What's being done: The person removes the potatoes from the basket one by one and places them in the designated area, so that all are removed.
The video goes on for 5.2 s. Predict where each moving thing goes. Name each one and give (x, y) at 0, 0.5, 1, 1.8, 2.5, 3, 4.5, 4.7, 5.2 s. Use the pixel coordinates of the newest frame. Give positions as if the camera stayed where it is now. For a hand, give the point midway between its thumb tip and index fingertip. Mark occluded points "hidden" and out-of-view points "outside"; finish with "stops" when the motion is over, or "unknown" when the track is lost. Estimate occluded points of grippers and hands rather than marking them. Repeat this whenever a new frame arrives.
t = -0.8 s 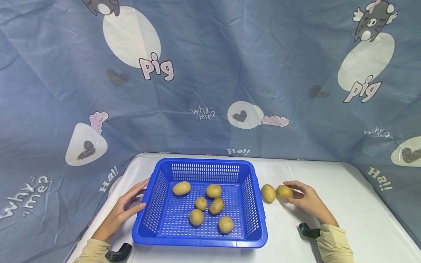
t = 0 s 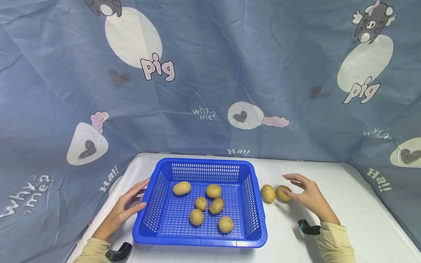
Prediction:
right hand: (278, 184) (270, 181) (259, 176) (235, 176) (209, 193) (197, 204) (188, 220) stops

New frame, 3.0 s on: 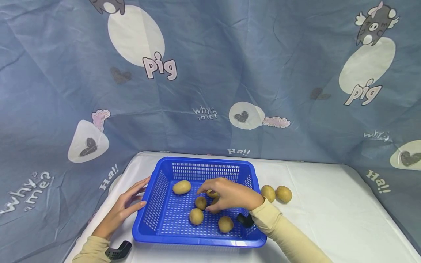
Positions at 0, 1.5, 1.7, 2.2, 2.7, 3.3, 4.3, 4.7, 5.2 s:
small round yellow potato: (196, 217) (196, 217) (196, 218) (196, 217) (196, 214) (195, 208) (200, 193) (205, 188) (214, 182)
right hand: (197, 203) (188, 220) (189, 219) (189, 219) (189, 218) (188, 210) (194, 194) (199, 189) (209, 183)

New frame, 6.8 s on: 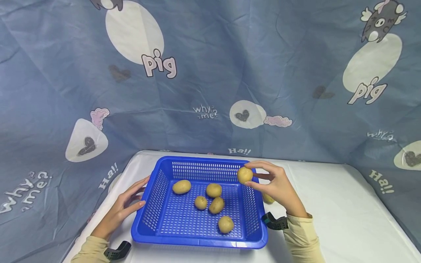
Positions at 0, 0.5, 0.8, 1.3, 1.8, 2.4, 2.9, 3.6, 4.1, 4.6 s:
small round yellow potato: (245, 175) (256, 177) (263, 178) (273, 183) (284, 187) (295, 190) (302, 193) stops
right hand: (242, 176) (253, 177) (260, 179) (270, 183) (280, 185) (291, 188) (298, 192) stops

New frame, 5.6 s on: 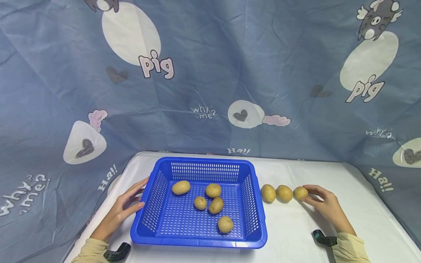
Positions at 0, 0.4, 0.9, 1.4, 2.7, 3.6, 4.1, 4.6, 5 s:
right hand: (297, 192) (296, 192) (298, 193) (298, 192) (286, 180) (263, 175) (249, 173) (233, 174) (220, 177)

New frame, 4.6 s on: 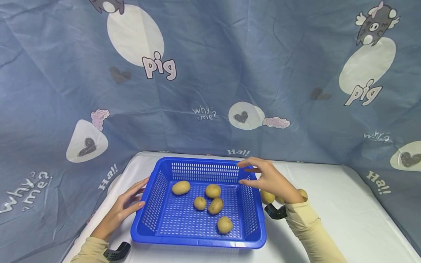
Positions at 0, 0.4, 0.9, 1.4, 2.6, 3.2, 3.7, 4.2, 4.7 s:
right hand: (233, 175) (220, 178) (206, 183) (194, 184) (175, 187) (175, 190) (173, 192) stops

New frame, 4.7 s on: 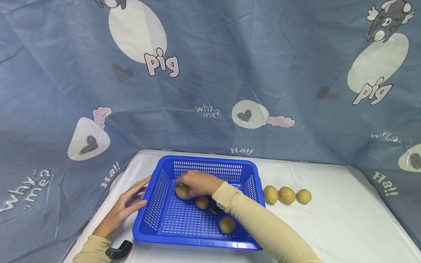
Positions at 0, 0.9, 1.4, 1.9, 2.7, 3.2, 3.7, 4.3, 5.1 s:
oval pale yellow potato: (183, 191) (182, 185) (183, 178) (187, 172) (196, 164) (206, 162) (212, 159) (226, 156) (247, 156)
right hand: (176, 192) (175, 186) (176, 180) (181, 173) (191, 164) (201, 162) (208, 159) (223, 156) (244, 157)

